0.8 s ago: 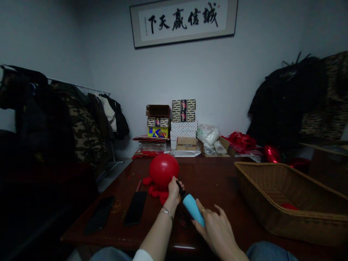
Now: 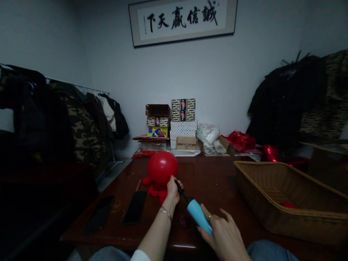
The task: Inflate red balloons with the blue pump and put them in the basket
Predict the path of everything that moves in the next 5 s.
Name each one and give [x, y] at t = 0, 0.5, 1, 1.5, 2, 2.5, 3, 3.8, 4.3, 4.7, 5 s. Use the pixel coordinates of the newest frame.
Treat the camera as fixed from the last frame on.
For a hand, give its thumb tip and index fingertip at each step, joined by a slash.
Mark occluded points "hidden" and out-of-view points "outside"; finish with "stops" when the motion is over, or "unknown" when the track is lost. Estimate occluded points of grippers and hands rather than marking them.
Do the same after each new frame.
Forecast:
inflated red balloon: [163, 167] [163, 168] [164, 169] [165, 169] [169, 170] [170, 170] [176, 172] [195, 181] [177, 183] [177, 187] [176, 194]
blue hand pump: [199, 215] [194, 207] [200, 212] [214, 204] [217, 199] [214, 198] [214, 200] [213, 207] stops
right hand: [205, 227]/[201, 207] [199, 216]/[198, 199] [206, 225]/[202, 204] [216, 212]/[218, 198] [219, 207]/[222, 198] [215, 202]/[217, 189] [196, 196]/[196, 177] [183, 192]/[182, 175] [183, 192]/[190, 170] [178, 198]/[183, 176] [174, 198]/[179, 175]

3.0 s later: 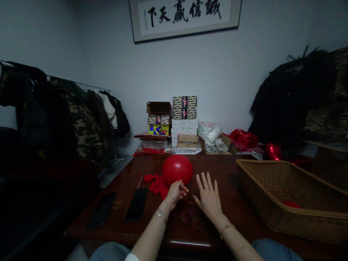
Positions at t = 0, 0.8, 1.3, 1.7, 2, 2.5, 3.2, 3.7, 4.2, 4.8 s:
inflated red balloon: [177, 170] [197, 179] [179, 181] [179, 185] [177, 192] [175, 204] [175, 206] stops
blue hand pump: [216, 199] [218, 208] stops
left hand: [182, 180]/[182, 187] [177, 182]/[172, 181] [178, 182]/[181, 175] [178, 182]/[181, 175] [178, 184]/[182, 178] [180, 190]/[185, 186] [178, 190]/[183, 186] [178, 191]/[182, 187] [177, 191]/[182, 187] [178, 191]/[183, 184]
right hand: [197, 194]/[198, 176] [184, 190]/[184, 173] [184, 190]/[192, 168] [179, 196]/[185, 174] [176, 196]/[181, 173] [178, 213]/[188, 174] [201, 219]/[199, 207] [203, 219]/[198, 223] [204, 213]/[200, 215] [188, 191]/[183, 190]

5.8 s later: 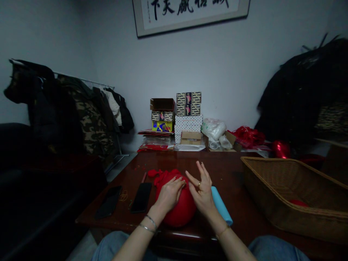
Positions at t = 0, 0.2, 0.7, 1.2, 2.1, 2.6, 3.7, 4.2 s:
left hand: [181, 187]/[187, 183] [181, 187]/[187, 183] [181, 187]/[186, 183] [182, 187]/[187, 184] [178, 184]/[184, 174] [178, 186]/[184, 175] [173, 191]/[181, 191] [174, 190]/[181, 190]
right hand: [192, 183]/[186, 174] [190, 184]/[188, 176] [191, 187]/[186, 185] [191, 187]/[185, 182] [177, 191]/[180, 175] [176, 187]/[172, 186] [177, 187]/[173, 191] [175, 188]/[170, 192]

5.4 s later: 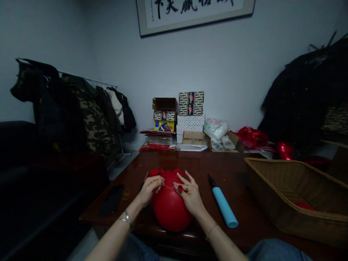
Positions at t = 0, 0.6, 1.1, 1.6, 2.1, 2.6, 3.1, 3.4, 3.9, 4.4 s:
inflated red balloon: [173, 206] [174, 205] [177, 205] [178, 207] [178, 214] [178, 211] [174, 201] [173, 207] [170, 202] [170, 206]
thin rubber band: [169, 187] [173, 185] [177, 183] [177, 184] [178, 186] hidden hidden hidden hidden hidden
left hand: [163, 180]/[162, 188] [181, 195]/[181, 180] [177, 185]/[180, 184] [179, 189]/[188, 182] [171, 179]/[174, 174] [174, 185]/[178, 179] [174, 183]/[178, 174] [172, 184]/[175, 173] [173, 190]/[174, 186] [175, 192]/[174, 193]
right hand: [175, 186]/[172, 189] [177, 188]/[173, 189] [182, 184]/[180, 177] [180, 183]/[174, 179] [186, 189]/[187, 195] [180, 173]/[182, 163] [170, 189]/[170, 178] [172, 187]/[169, 189] [170, 191]/[168, 194] [170, 193]/[170, 198]

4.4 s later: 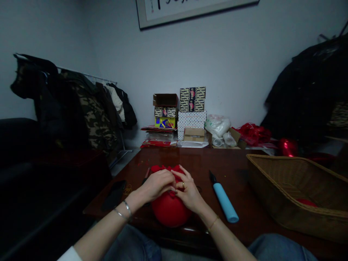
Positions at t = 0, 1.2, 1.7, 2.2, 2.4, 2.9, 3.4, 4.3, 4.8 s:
inflated red balloon: [171, 202] [172, 207] [173, 209] [176, 207] [176, 206] [175, 204] [173, 201] stops
left hand: [176, 188]/[175, 189] [167, 176]/[169, 167] [176, 185]/[178, 182] [174, 186]/[183, 181] [174, 184]/[181, 181] [171, 181]/[175, 177] [173, 180]/[175, 179] [169, 187]/[173, 184] [165, 183]/[167, 181]
right hand: [171, 189]/[171, 194] [175, 184]/[172, 182] [178, 187]/[173, 185] [179, 183]/[174, 180] [182, 181]/[179, 183] [179, 179]/[174, 172] [170, 187]/[170, 181] [174, 186]/[173, 187] [174, 186]/[172, 187]

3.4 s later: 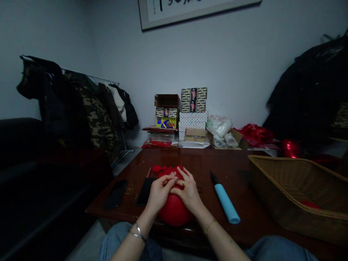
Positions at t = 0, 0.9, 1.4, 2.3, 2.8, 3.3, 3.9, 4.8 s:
inflated red balloon: [175, 201] [175, 200] [174, 199] [175, 202] [174, 202] [176, 201] [174, 199] [181, 187]
left hand: [174, 180]/[177, 179] [171, 187]/[174, 184] [167, 183]/[168, 180] [171, 184]/[176, 177] [170, 183]/[173, 177] [170, 183]/[173, 178] [171, 186]/[174, 181] [174, 180]/[177, 174]
right hand: [171, 186]/[171, 181] [175, 186]/[174, 187] [175, 186]/[173, 187] [176, 184]/[173, 181] [176, 185]/[172, 185] [183, 178]/[179, 180] [171, 201]/[177, 177] [180, 205]/[187, 171]

